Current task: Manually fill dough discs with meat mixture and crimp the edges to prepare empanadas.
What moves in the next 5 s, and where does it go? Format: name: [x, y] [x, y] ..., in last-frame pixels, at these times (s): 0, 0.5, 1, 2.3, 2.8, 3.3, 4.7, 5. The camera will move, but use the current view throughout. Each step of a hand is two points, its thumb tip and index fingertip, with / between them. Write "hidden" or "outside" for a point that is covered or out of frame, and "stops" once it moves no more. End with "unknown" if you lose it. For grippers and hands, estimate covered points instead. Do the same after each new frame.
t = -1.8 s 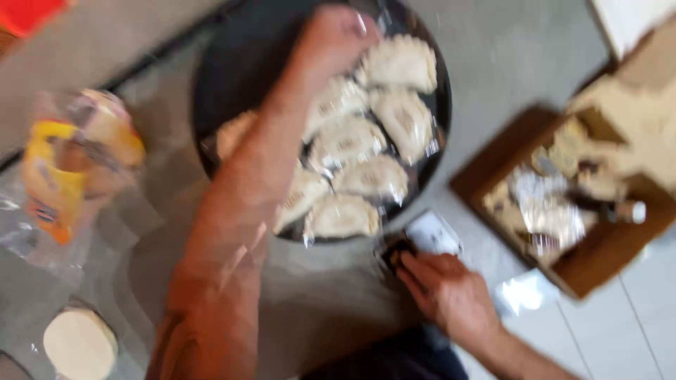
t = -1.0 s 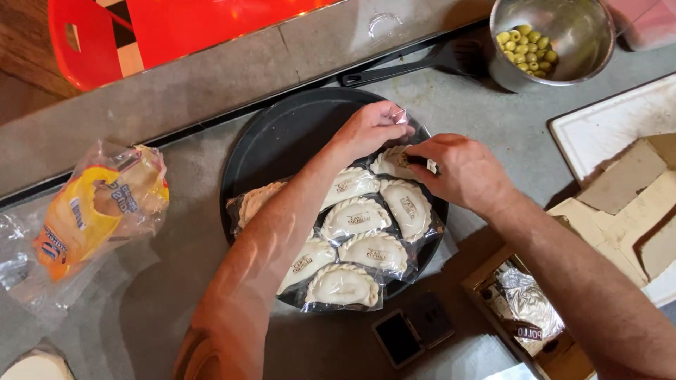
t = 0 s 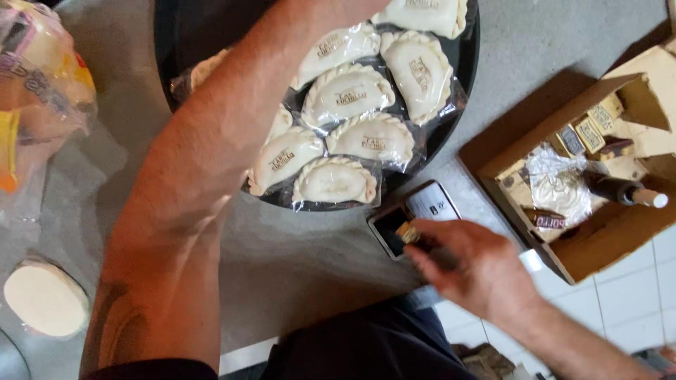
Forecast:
small brass stamp: [408, 232] [400, 256] stops
crimped empanada in plastic film: [425, 13] [409, 53] [400, 46] [414, 32] hidden hidden hidden hidden
dough disc: [47, 299] [47, 299] [47, 299] [47, 299] [47, 299] [47, 299] [89, 329] [94, 324]
left hand: [417, 30]/[416, 16] [382, 69]/[391, 62] [354, 44]/[366, 45] [297, 198]/[294, 188] [236, 371]/[233, 372] [74, 315]/[48, 306] [62, 303]/[65, 298] [59, 298]/[66, 289]
right hand: [414, 255]/[416, 231] [450, 87]/[430, 45] [456, 51]/[445, 47] [461, 55]/[454, 30] [329, 294]/[307, 277] outside [58, 326]/[78, 312] [53, 323]/[86, 304]

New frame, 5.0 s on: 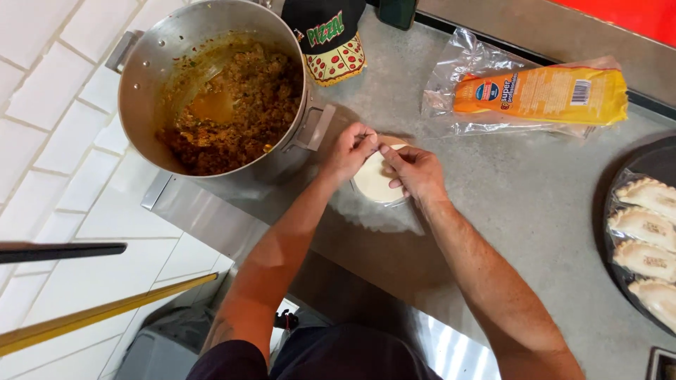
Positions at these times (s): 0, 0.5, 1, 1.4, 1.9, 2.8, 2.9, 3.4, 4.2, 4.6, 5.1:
dough disc: [380, 175] [377, 180] [380, 186] [384, 174] [389, 202] [395, 256] [409, 261] [336, 242] [164, 270] [100, 136] [123, 85]
yellow-handled spoon: [267, 149] [267, 149] [267, 149] [267, 149] [267, 149] [267, 149] [267, 149] [267, 149] [267, 149] [304, 164] [300, 142]
left hand: [375, 137]/[376, 136] [384, 139]/[386, 139] [384, 138]/[385, 138] [384, 141]/[383, 140] [389, 203]/[397, 167] [378, 233]/[390, 217] [369, 213]/[383, 210] [314, 202]/[361, 207] [114, 237]/[176, 216] [42, 111]/[94, 83] [60, 60]/[112, 33]
right hand: [384, 150]/[387, 159] [383, 164]/[379, 149] [381, 166]/[379, 153] [402, 192]/[398, 183] [415, 231]/[406, 219] [413, 255]/[413, 248] [414, 254]/[417, 247] [330, 308]/[330, 291] [341, 247]/[338, 234] [315, 151]/[324, 150] [312, 148]/[329, 149]

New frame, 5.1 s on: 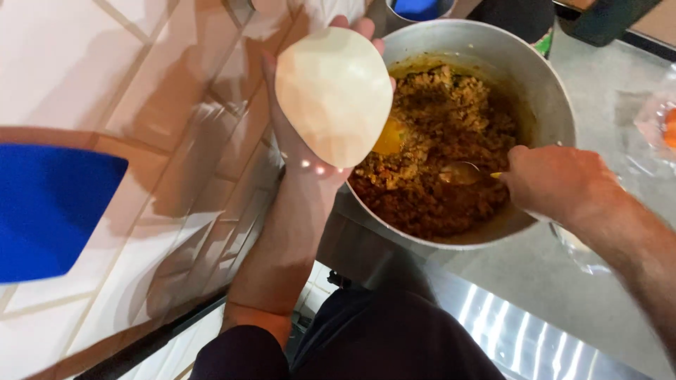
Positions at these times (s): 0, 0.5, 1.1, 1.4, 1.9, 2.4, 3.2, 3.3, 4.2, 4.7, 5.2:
dough disc: [334, 96] [340, 120] [337, 125] [341, 123] [399, 142] [425, 145] [410, 139] [411, 140] [394, 127] [371, 129] [364, 129]
yellow-handled spoon: [488, 174] [450, 177] [407, 181] [421, 194] [521, 181] [478, 158] [441, 157] [444, 156] [494, 143] [443, 181] [401, 204]
left hand: [261, 55]/[339, 24] [272, 81]/[349, 47] [267, 88]/[342, 58] [272, 89]/[345, 54] [352, 94]/[412, 90] [373, 98]/[430, 97] [348, 98]/[427, 82] [351, 95]/[428, 90] [335, 88]/[398, 86] [312, 94]/[374, 84] [304, 93]/[366, 86]
right hand: [504, 183]/[519, 185] [415, 161]/[409, 150] [414, 184]/[408, 176] [444, 196]/[437, 196] [562, 180]/[552, 184] [492, 184]/[490, 159] [460, 201]/[458, 173] [461, 200]/[461, 171] [514, 186]/[513, 156] [460, 197]/[454, 177] [419, 217]/[415, 203]

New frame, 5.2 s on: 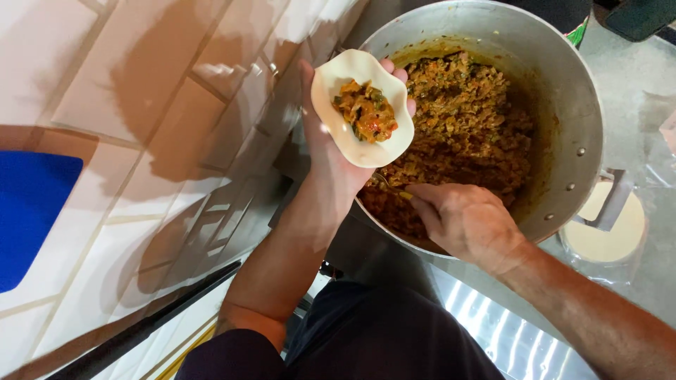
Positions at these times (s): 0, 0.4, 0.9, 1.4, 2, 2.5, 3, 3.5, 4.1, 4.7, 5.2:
dough disc: [362, 109] [358, 108] [402, 135] [402, 136] [393, 131] [400, 122] [423, 126] [417, 127] [416, 138] [433, 145] [475, 164]
yellow-handled spoon: [399, 193] [450, 174] [467, 135] [476, 137] [491, 190] hidden hidden hidden hidden hidden hidden
left hand: [297, 64]/[366, 59] [292, 63]/[361, 55] [347, 80]/[413, 82] [345, 82]/[418, 77] [337, 79]/[409, 75] [340, 63]/[417, 58] [355, 61]/[445, 44] [345, 74]/[430, 54] [349, 100]/[423, 76] [358, 119]/[457, 88] [516, 223]/[499, 79]
right hand: [417, 208]/[414, 193] [472, 187]/[465, 171] [497, 172]/[493, 141] [501, 170]/[499, 144] [497, 196]/[502, 193] [466, 183]/[483, 170] [446, 196]/[462, 180] [464, 188]/[487, 169] [464, 192]/[470, 176] [481, 197]/[487, 182] [536, 216]/[546, 200]

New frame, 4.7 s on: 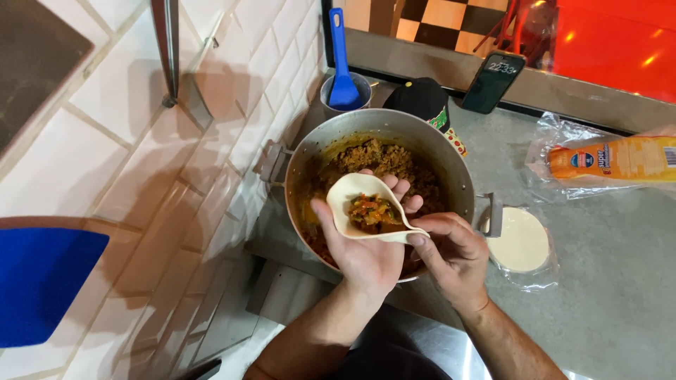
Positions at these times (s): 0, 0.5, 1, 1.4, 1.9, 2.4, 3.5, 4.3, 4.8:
dough disc: [368, 209] [398, 214] [407, 236] [402, 230] [407, 233] [403, 230] [402, 223] [413, 226] [410, 226]
left hand: [311, 205]/[367, 171] [434, 244]/[387, 160] [437, 262]/[405, 173] [437, 256]/[418, 187] [443, 262]/[418, 183] [437, 257]/[420, 187] [433, 252]/[416, 187] [433, 254]/[409, 175] [429, 250]/[407, 175]
right hand: [415, 236]/[415, 225] [456, 238]/[457, 226] [457, 246]/[454, 229] [452, 241]/[450, 233] [447, 243]/[448, 234] [434, 239]/[436, 227] [422, 227]/[424, 215] [427, 220]/[419, 208] [409, 223]/[403, 210]

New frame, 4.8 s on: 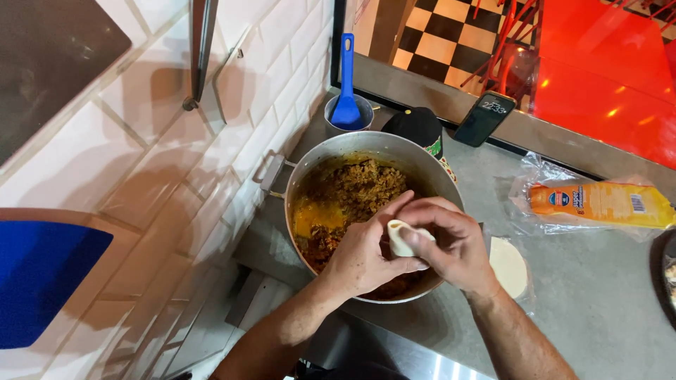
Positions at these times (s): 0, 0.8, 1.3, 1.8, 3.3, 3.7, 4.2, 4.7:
dough disc: [408, 240] [385, 231] [380, 212] [377, 209] [383, 216] [389, 226] stops
left hand: [424, 264]/[408, 191] [403, 236]/[396, 214] [373, 210]/[380, 196] [383, 221]/[376, 197] [385, 225]/[386, 203] [396, 240]/[394, 212] [389, 236]/[390, 216] [388, 238]/[387, 210]
right hand: [407, 237]/[403, 224] [401, 214]/[411, 171] [396, 269]/[395, 261] [396, 248]/[415, 250] [414, 267]/[413, 255] [402, 258]/[418, 252] [418, 271]/[416, 260] [414, 284]/[421, 251]

